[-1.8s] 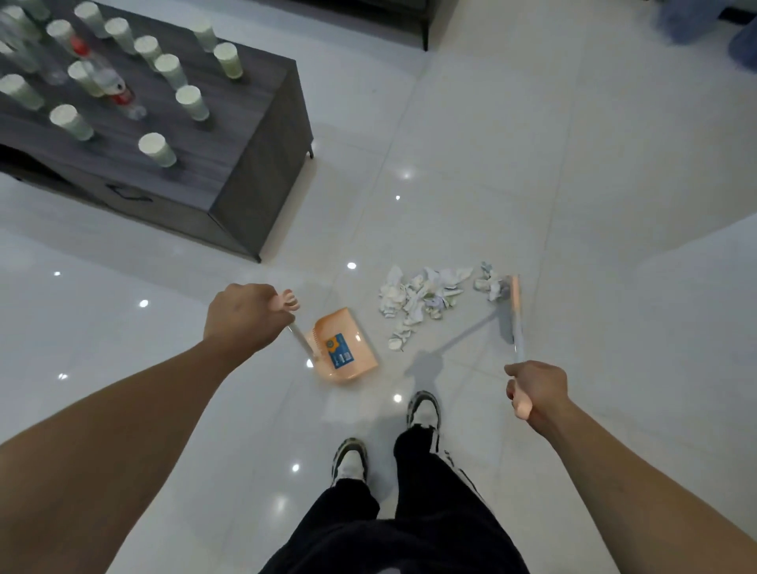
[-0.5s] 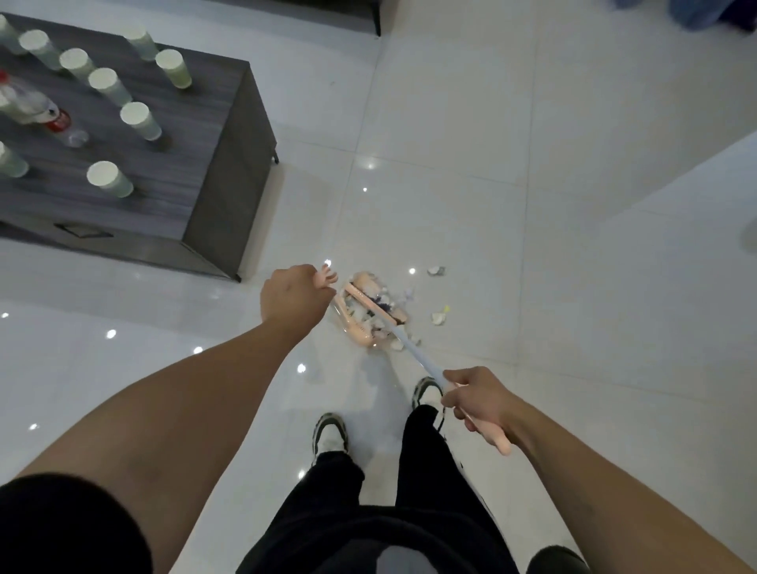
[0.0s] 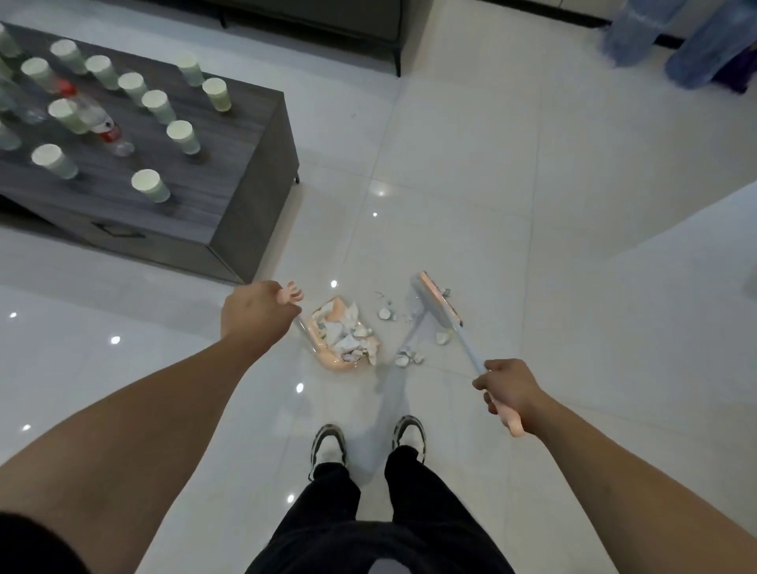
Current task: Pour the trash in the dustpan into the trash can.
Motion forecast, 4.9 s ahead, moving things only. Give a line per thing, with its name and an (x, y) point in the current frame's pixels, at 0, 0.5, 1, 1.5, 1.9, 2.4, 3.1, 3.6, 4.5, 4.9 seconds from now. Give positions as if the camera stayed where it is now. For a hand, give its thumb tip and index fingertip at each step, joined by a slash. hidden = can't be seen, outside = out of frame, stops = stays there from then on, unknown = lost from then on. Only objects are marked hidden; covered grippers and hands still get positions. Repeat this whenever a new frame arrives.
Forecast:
peach long-handled dustpan: (334, 335) (356, 340) (353, 348) (314, 405) (335, 391) (338, 399) (305, 441) (305, 450) (314, 436) (310, 428)
peach broom with pale blue shaft: (462, 340) (479, 305) (448, 343) (443, 406) (463, 333) (473, 407) (437, 385) (442, 445) (419, 461) (386, 448)
pile of crumpled paper scraps: (348, 335) (364, 337) (361, 344) (328, 400) (346, 388) (349, 396) (320, 434) (321, 442) (335, 429) (322, 422)
left hand: (293, 305)/(282, 310) (291, 338)/(274, 352) (292, 339)/(284, 348) (269, 369)/(258, 368) (277, 382)/(269, 386) (281, 382)/(273, 387) (244, 444)/(238, 453) (254, 427)/(249, 429) (258, 410)/(251, 413) (257, 406)/(248, 411)
right hand: (481, 391)/(492, 372) (490, 340)/(493, 333) (494, 386)/(485, 378) (488, 465)/(477, 437) (496, 376)/(492, 373) (524, 461)/(509, 423) (475, 427)/(464, 393) (504, 495)/(483, 454) (435, 513)/(434, 500) (414, 502)/(414, 465)

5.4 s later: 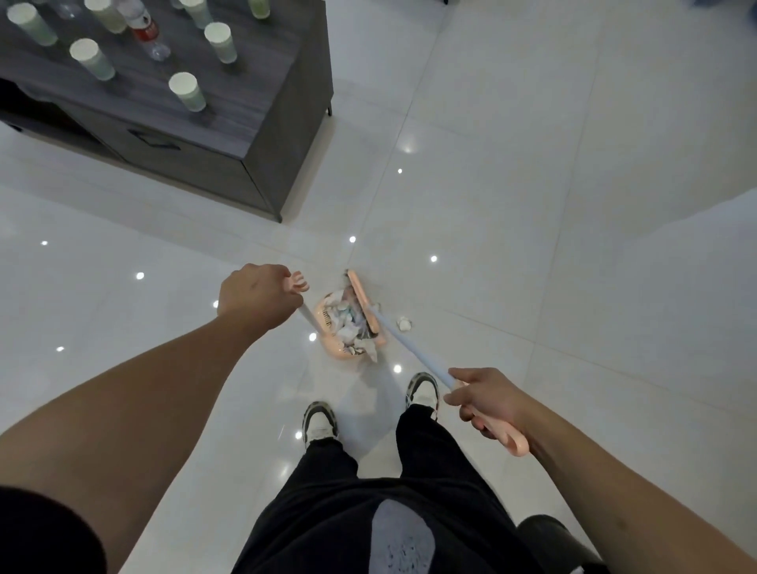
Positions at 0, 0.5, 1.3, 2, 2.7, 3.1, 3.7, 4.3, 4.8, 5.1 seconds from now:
peach long-handled dustpan: (341, 325) (340, 329) (358, 321) (281, 358) (378, 404) (603, 546) outside outside outside outside
peach broom with pale blue shaft: (412, 346) (447, 347) (415, 339) (397, 404) (465, 479) outside outside outside outside outside
pile of crumpled paper scraps: (348, 323) (350, 329) (365, 319) (294, 353) (387, 400) (612, 554) outside outside outside outside
left hand: (290, 293)/(283, 296) (290, 302)/(285, 302) (297, 297)/(284, 304) (245, 305)/(235, 306) (360, 337)/(345, 333) (615, 470)/(594, 450) outside outside outside outside
right hand: (451, 400)/(450, 372) (458, 397)/(461, 383) (440, 390)/(440, 362) (388, 452)/(392, 454) (461, 541)/(472, 523) outside outside outside outside outside

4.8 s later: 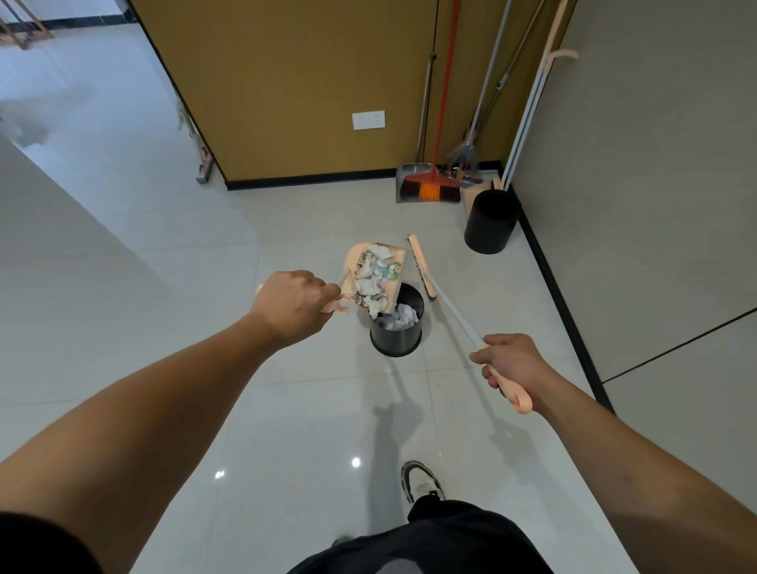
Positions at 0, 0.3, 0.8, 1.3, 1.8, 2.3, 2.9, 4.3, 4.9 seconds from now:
peach long-handled dustpan: (368, 277) (380, 277) (388, 271) (378, 265) (372, 261) (368, 258) (278, 302) (367, 405) (293, 461)
peach broom with pale blue shaft: (458, 316) (461, 316) (466, 318) (458, 311) (459, 295) (457, 302) (485, 357) (448, 400) (439, 445)
pile of crumpled paper scraps: (377, 279) (393, 284) (401, 292) (391, 300) (385, 305) (396, 313) stops
left hand: (323, 306)/(316, 308) (321, 310)/(326, 311) (325, 303)/(331, 305) (324, 292)/(329, 294) (319, 294)/(325, 293) (307, 292)/(313, 291) (251, 323)/(252, 323) (329, 389)/(323, 390) (237, 450)/(228, 458)
right hand: (474, 360)/(484, 339) (478, 361)/(485, 339) (484, 365)/(489, 343) (477, 350)/(483, 335) (483, 330)/(485, 329) (478, 335)/(480, 335) (491, 384)/(495, 386) (507, 434)/(496, 415) (460, 494)/(460, 492)

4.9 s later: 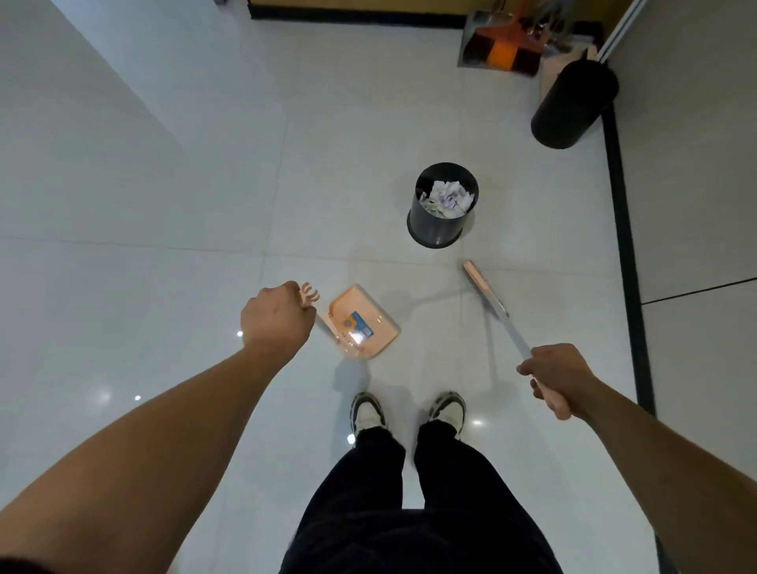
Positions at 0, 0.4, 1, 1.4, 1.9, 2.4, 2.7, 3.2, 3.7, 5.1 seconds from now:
peach long-handled dustpan: (358, 323) (359, 326) (366, 333) (377, 338) (369, 306) (351, 193) (363, 194) (364, 197) (396, 116) (495, 128)
peach broom with pale blue shaft: (511, 330) (442, 372) (524, 374) (474, 370) (430, 252) (508, 73) (504, 71) (391, 28) outside (365, 51)
left hand: (301, 304)/(293, 309) (306, 301)/(300, 301) (317, 329)/(309, 331) (339, 317)/(332, 319) (308, 258)/(297, 264) (314, 90)/(304, 92) (340, 38)/(331, 35) (317, 8)/(310, 4) outside outside
right hand: (528, 377)/(527, 375) (490, 427)/(482, 403) (533, 425)/(539, 430) (509, 425)/(507, 423) (463, 298)/(462, 284) (497, 134)/(506, 125) (504, 101)/(509, 97) (418, 41)/(418, 50) (361, 19)/(366, 20) (348, 92)/(364, 94)

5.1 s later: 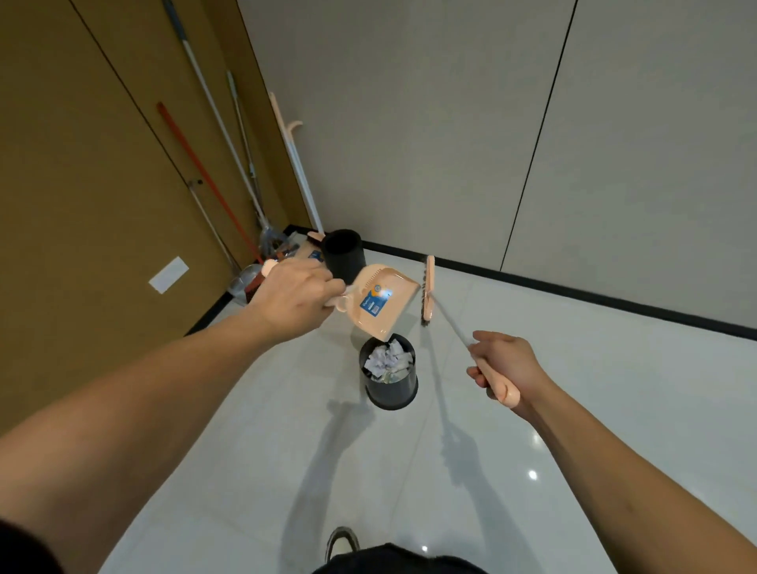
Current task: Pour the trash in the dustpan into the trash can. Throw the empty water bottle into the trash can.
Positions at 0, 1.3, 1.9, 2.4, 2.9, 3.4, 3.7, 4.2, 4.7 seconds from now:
peach long-handled dustpan: (378, 299) (452, 394) (522, 348) (533, 313) (521, 285) (525, 292) (525, 292) hidden hidden
peach broom with pale blue shaft: (453, 325) (468, 223) (565, 173) (559, 151) (555, 149) (587, 142) (587, 142) hidden hidden
left hand: (324, 300)/(327, 299) (502, 209)/(480, 207) (533, 170)/(529, 148) (518, 141)/(516, 134) (522, 152)/(522, 148) (642, 139)/(649, 134) outside outside unknown
right hand: (474, 350)/(470, 342) (525, 139)/(501, 149) (568, 119)/(571, 134) (586, 113)/(582, 123) (582, 126)/(586, 132) (658, 144)/(682, 142) outside outside unknown

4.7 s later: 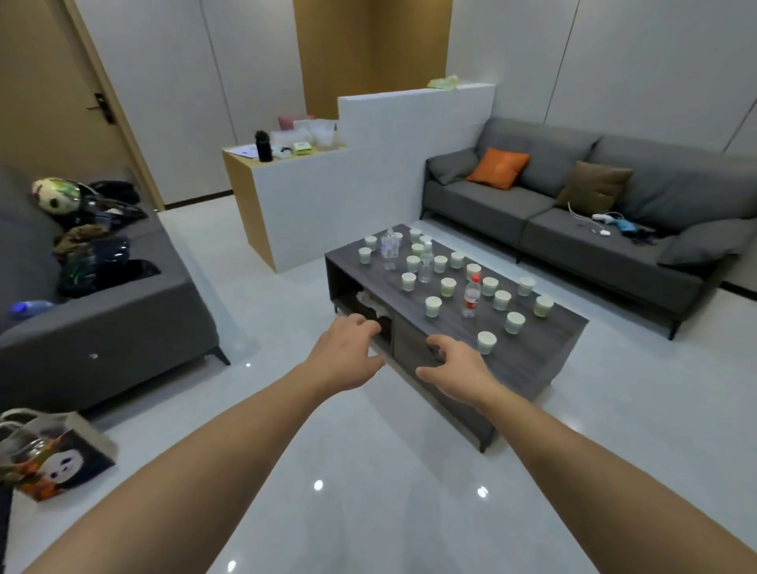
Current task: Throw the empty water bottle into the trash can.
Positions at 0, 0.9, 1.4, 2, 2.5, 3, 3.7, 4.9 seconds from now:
large clear bottle with blue label: (390, 249) (390, 249) (390, 249) (390, 249) (390, 249) (392, 248) (448, 182) outside
clear water bottle with white cap: (426, 263) (426, 263) (426, 263) (426, 263) (425, 263) (417, 251) (455, 205) outside
left hand: (386, 354)/(378, 325) (387, 259)/(383, 247) (362, 234)/(359, 229) (374, 219)/(376, 217) (382, 229)/(386, 227) (389, 231)/(393, 232) (449, 157)/(456, 157) outside
right hand: (417, 370)/(429, 336) (411, 273)/(421, 269) (388, 248)/(397, 246) (402, 232)/(412, 234) (417, 246)/(430, 249) (411, 234)/(418, 236) (443, 186)/(446, 188) outside

